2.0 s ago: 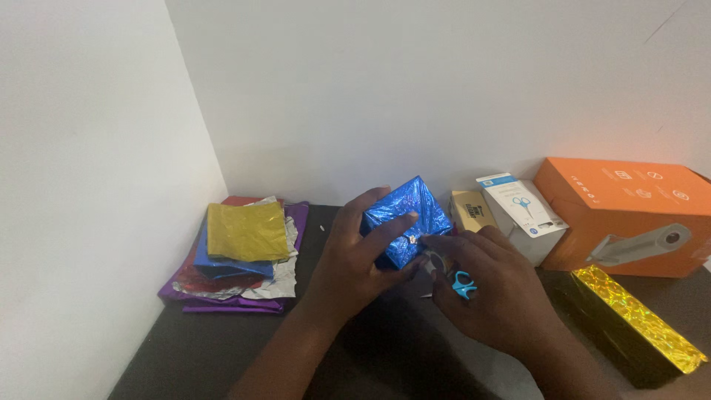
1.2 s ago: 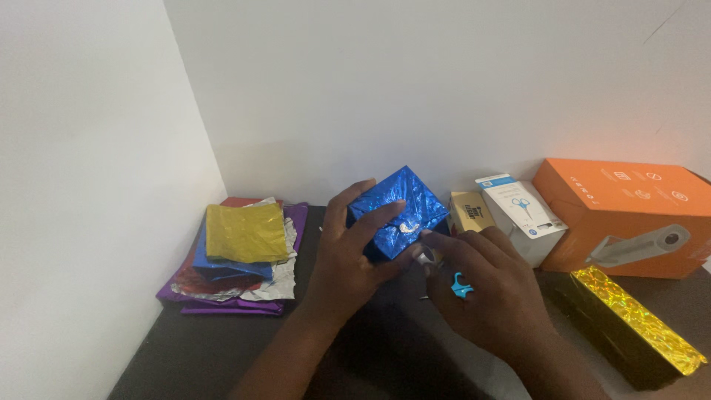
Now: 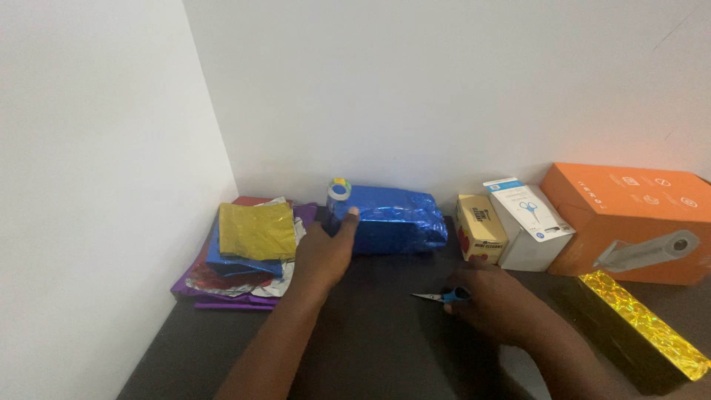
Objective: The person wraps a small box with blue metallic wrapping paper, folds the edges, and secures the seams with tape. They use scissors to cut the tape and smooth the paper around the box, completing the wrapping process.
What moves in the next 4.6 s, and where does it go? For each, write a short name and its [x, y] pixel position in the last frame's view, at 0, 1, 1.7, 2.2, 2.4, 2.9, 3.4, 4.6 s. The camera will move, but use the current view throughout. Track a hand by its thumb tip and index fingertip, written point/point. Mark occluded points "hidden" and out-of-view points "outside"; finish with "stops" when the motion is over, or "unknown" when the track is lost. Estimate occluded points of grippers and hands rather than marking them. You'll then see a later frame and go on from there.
small tape roll: [339, 190] [337, 223] [338, 225] [337, 218] [335, 220] [327, 216] [331, 219] [331, 222]
blue-handled scissors: [444, 297] [413, 264] [384, 218] [374, 228] [375, 230] [371, 232] [364, 240] [361, 241]
left hand: [354, 212]/[330, 233] [344, 227]/[335, 224] [339, 222]/[337, 227] [337, 218]/[334, 218] [337, 224]/[331, 219] [325, 219]/[322, 212] [328, 220]/[327, 213] [327, 222]/[325, 218]
right hand: [451, 310]/[452, 297] [413, 280]/[419, 266] [382, 216]/[392, 221] [373, 231]/[395, 219] [374, 231]/[393, 221] [371, 232]/[383, 224] [367, 234]/[368, 236] [359, 239]/[360, 244]

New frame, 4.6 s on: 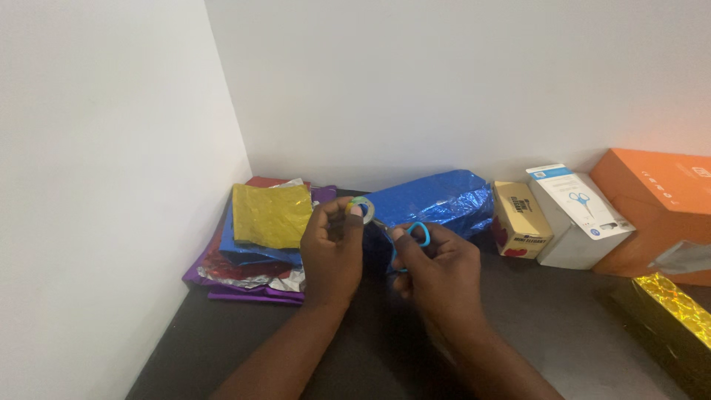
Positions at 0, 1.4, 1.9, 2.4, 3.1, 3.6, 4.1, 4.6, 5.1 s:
small tape roll: [360, 210] [361, 211] [355, 207] [369, 212] [373, 211] [392, 218] [397, 226] stops
blue-handled scissors: [402, 237] [404, 237] [402, 279] [396, 297] [398, 294] [479, 340] [479, 340] hidden hidden
left hand: [357, 210]/[354, 205] [357, 211]/[354, 207] [348, 205]/[348, 203] [363, 209]/[367, 207] [365, 209]/[365, 202] [381, 216]/[386, 211] [388, 220]/[397, 223] stops
right hand: [395, 232]/[394, 238] [399, 236]/[408, 235] [389, 262]/[395, 267] [395, 259]/[403, 257] [391, 315]/[394, 297] [413, 252]/[417, 219] [412, 246]/[414, 235] [426, 239]/[426, 231] [420, 237]/[424, 229]

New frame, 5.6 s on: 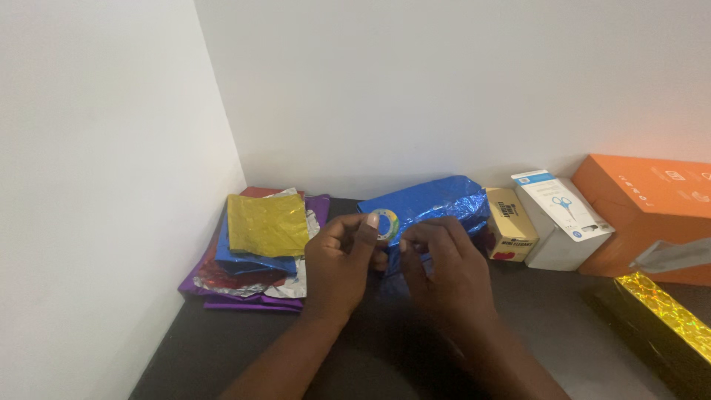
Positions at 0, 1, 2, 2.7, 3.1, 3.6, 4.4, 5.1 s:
small tape roll: [384, 224] [398, 231] [393, 230] [395, 229] [396, 230] [413, 222] [399, 234] [446, 234]
left hand: [375, 220]/[377, 225] [391, 243]/[401, 237] [383, 238]/[391, 235] [384, 239]/[395, 233] [376, 234]/[388, 234] [389, 239]/[388, 214] [385, 238]/[375, 227] [398, 248]/[378, 212]
right hand: [401, 244]/[410, 231] [397, 250]/[404, 215] [395, 252]/[400, 213] [396, 250]/[402, 211] [396, 250]/[404, 211] [403, 241]/[417, 199] [394, 254]/[398, 214] [434, 257]/[453, 222]

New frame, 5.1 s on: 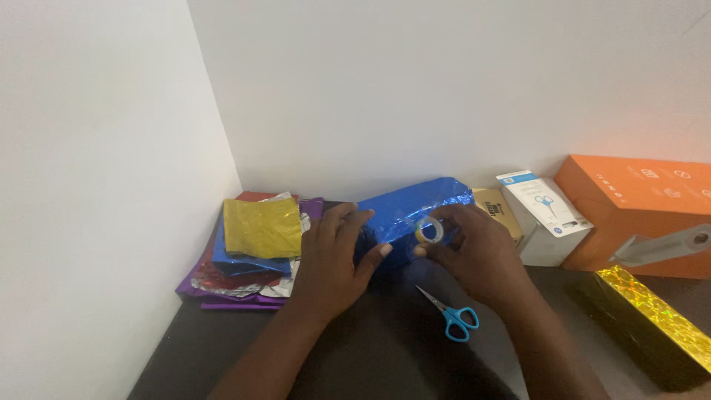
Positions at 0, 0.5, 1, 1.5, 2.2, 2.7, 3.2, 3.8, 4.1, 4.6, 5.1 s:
box wrapped in blue foil: [413, 217] [406, 232] [404, 230] [398, 227] [400, 226] [395, 226] [390, 225] [391, 222] [387, 223] [390, 212] [367, 210]
small tape roll: [429, 231] [488, 279] stops
left hand: [385, 246]/[365, 212] [333, 229]/[334, 200] [370, 234]/[344, 204] [372, 231]/[347, 208] [346, 214]/[342, 210] [371, 223]/[356, 245] [390, 246]/[376, 248] [375, 241]/[371, 233] [379, 235]/[367, 213] [385, 233]/[316, 197] [376, 224]/[305, 183]
right hand: [420, 254]/[438, 220] [495, 276]/[493, 259] [473, 250]/[459, 215] [477, 202]/[449, 208] [443, 232]/[442, 229] [423, 269]/[420, 205] [398, 267]/[407, 201] [402, 261]/[431, 195] [394, 270]/[423, 201] [383, 250]/[436, 192] [375, 269]/[411, 206]

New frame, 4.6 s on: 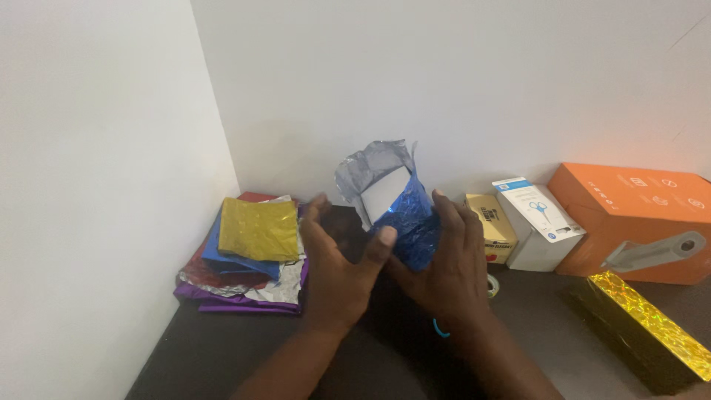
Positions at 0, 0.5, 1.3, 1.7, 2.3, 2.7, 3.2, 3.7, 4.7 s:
box wrapped in blue foil: [394, 213] [371, 211] [377, 224] [375, 227] [370, 228] [369, 231] [367, 231] [362, 241] [370, 229]
left hand: [390, 234]/[321, 197] [380, 225]/[310, 183] [374, 223]/[352, 206] [358, 216]/[339, 212] [367, 214]/[352, 207] [354, 216]/[341, 211] [350, 216]/[335, 207] [325, 211]/[340, 190] [346, 209]/[322, 182]
right hand: [386, 251]/[441, 194] [377, 270]/[416, 207] [370, 278]/[396, 218] [373, 284]/[378, 227] [371, 287]/[372, 228] [370, 291]/[367, 233] [373, 291]/[376, 219] [375, 301]/[368, 226] [380, 284]/[387, 216]

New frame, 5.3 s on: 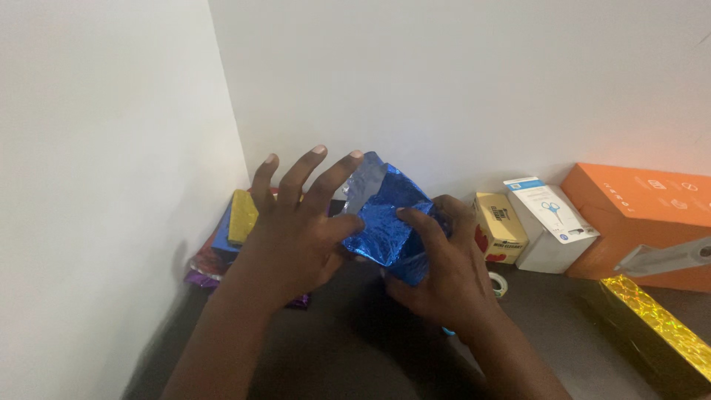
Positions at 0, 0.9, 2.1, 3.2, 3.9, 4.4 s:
box wrapped in blue foil: [391, 224] [382, 231] stops
left hand: [358, 257]/[349, 240] [379, 246]/[365, 232] [382, 220]/[323, 142] [379, 215]/[327, 167] [371, 230]/[353, 172] [367, 230]/[337, 191]
right hand: [393, 283]/[404, 207] [384, 290]/[394, 219] [379, 294]/[385, 237] [375, 295]/[377, 241] [377, 289]/[381, 238] [377, 284]/[384, 231]

